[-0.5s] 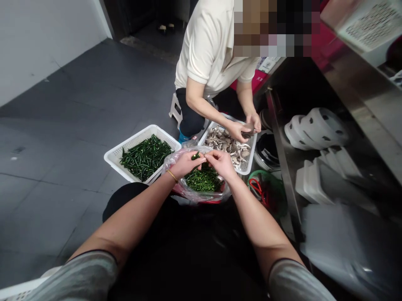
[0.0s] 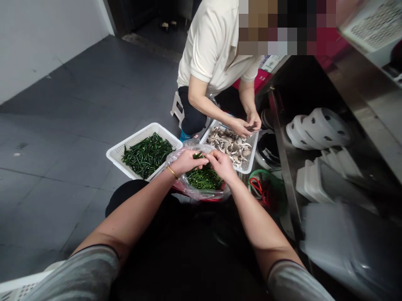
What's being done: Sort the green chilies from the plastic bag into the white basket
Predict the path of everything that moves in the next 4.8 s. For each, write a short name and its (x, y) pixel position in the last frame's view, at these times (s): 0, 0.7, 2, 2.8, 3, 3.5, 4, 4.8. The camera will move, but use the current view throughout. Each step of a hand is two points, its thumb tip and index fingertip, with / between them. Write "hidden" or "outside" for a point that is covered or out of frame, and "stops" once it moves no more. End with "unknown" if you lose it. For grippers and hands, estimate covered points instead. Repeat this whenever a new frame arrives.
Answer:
bunch of green chilies: (197, 156) (191, 154) (184, 153) (189, 153) (190, 152) (201, 164) (188, 153) (190, 151)
left hand: (209, 160)/(204, 164) (205, 159)/(199, 159) (198, 148)/(191, 152) (198, 154)/(197, 154) (203, 157)/(198, 155) (208, 173)/(203, 167) (197, 153)/(201, 147) (201, 156)/(199, 154)
right hand: (204, 154)/(208, 161) (210, 166)/(212, 168) (201, 154)/(202, 155) (205, 166)/(206, 165) (208, 156)/(211, 161) (207, 158)/(210, 163) (203, 165)/(206, 167) (211, 164)/(211, 162)

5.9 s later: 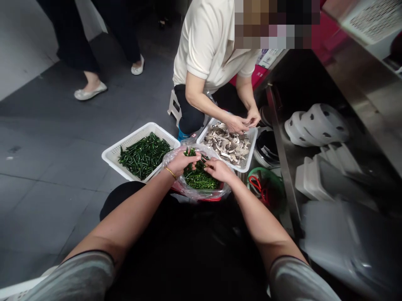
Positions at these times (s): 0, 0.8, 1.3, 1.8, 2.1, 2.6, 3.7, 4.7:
bunch of green chilies: (190, 156) (186, 154) (194, 156) (179, 151) (185, 152) (178, 150) (177, 151) (185, 152)
left hand: (203, 158)/(199, 157) (197, 149)/(196, 152) (206, 165)/(204, 161) (189, 150)/(189, 147) (197, 158)/(191, 155) (189, 152)/(186, 151) (186, 151)/(185, 151) (193, 158)/(194, 154)
right hand: (206, 168)/(205, 169) (201, 171)/(203, 166) (203, 158)/(208, 164) (188, 171)/(193, 172) (193, 163)/(198, 165) (192, 153)/(196, 156) (190, 162)/(189, 160) (199, 160)/(200, 162)

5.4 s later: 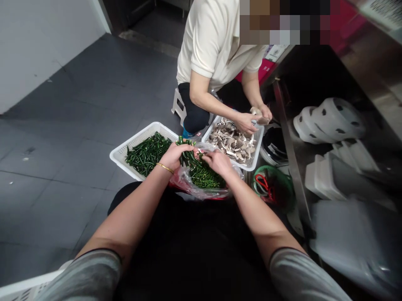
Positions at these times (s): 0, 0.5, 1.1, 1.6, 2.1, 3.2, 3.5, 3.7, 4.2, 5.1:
bunch of green chilies: (187, 150) (197, 156) (177, 152) hidden hidden hidden hidden hidden hidden hidden
left hand: (195, 150)/(194, 150) (200, 162)/(202, 157) (185, 149)/(186, 143) (139, 130)/(132, 126) (202, 165)/(203, 163) (183, 178)/(184, 176) (175, 173)/(174, 174) (174, 172)/(173, 174) (200, 161)/(198, 160) (208, 160)/(202, 167)
right hand: (201, 157)/(203, 158) (205, 158)/(206, 160) (213, 165)/(211, 159) (224, 168)/(220, 164) (198, 164)/(198, 163) (193, 185)/(185, 171) (195, 178)/(189, 166) (209, 170)/(204, 163) (213, 168)/(218, 169) (211, 169)/(212, 171)

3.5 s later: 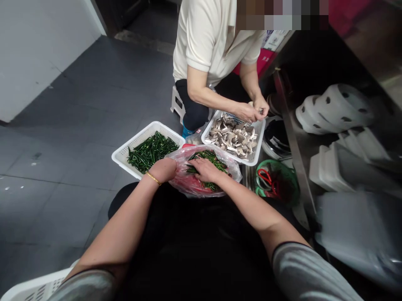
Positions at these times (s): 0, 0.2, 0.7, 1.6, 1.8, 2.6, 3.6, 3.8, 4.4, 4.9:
bunch of green chilies: hidden hidden hidden (201, 156) (202, 156) (201, 155) (183, 148) (180, 147) (179, 148) (192, 151)
left hand: (176, 169)/(175, 171) (174, 169)/(173, 170) (199, 157)/(198, 156) (208, 155)/(203, 163) (211, 156)/(206, 159) (211, 159)/(204, 159) (182, 142)/(185, 145) (192, 146)/(191, 146) (186, 142)/(190, 143) (206, 152)/(200, 156)
right hand: (196, 174)/(189, 162) (209, 165)/(205, 159) (214, 163)/(219, 164) (211, 164)/(213, 166) (205, 169)/(207, 172) (207, 154)/(208, 157) (193, 173)/(192, 170) (198, 157)/(199, 160) (203, 158)/(202, 157) (204, 159)/(205, 159)

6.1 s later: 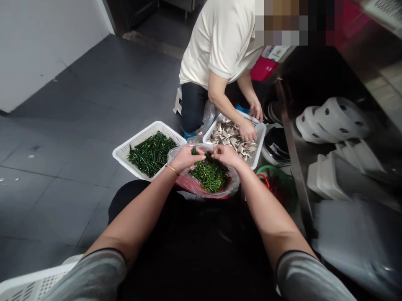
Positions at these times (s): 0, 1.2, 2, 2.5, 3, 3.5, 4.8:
bunch of green chilies: (195, 152) (199, 158) (200, 163) (193, 154) (199, 157) (196, 154) (195, 154)
left hand: (206, 158)/(203, 156) (210, 162)/(204, 163) (211, 167)/(206, 171) (205, 156)/(200, 157) (213, 162)/(210, 159) (209, 158)/(204, 155) (207, 160)/(201, 157)
right hand: (210, 157)/(211, 157) (213, 169)/(217, 174) (214, 163)/(215, 169) (213, 157)/(216, 162) (206, 162)/(212, 167) (204, 164)/(205, 173) (209, 153)/(209, 157)

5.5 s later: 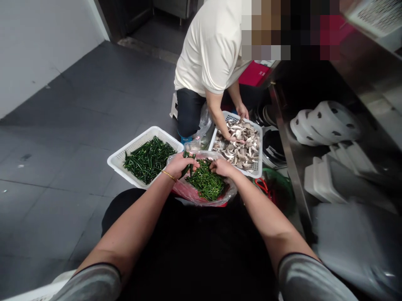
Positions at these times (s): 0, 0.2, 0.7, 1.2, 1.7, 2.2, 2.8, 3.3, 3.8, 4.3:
bunch of green chilies: (188, 162) (189, 161) (186, 158) (190, 161) (202, 169) (192, 163) (198, 163) (192, 167) (192, 169) (200, 164)
left hand: (200, 163)/(197, 160) (201, 162)/(198, 160) (198, 159)/(194, 160) (202, 161)/(197, 161) (208, 179)/(208, 173) (202, 172)/(200, 169) (204, 170)/(203, 166) (202, 176)/(201, 171) (203, 177)/(199, 172) (210, 171)/(208, 167)

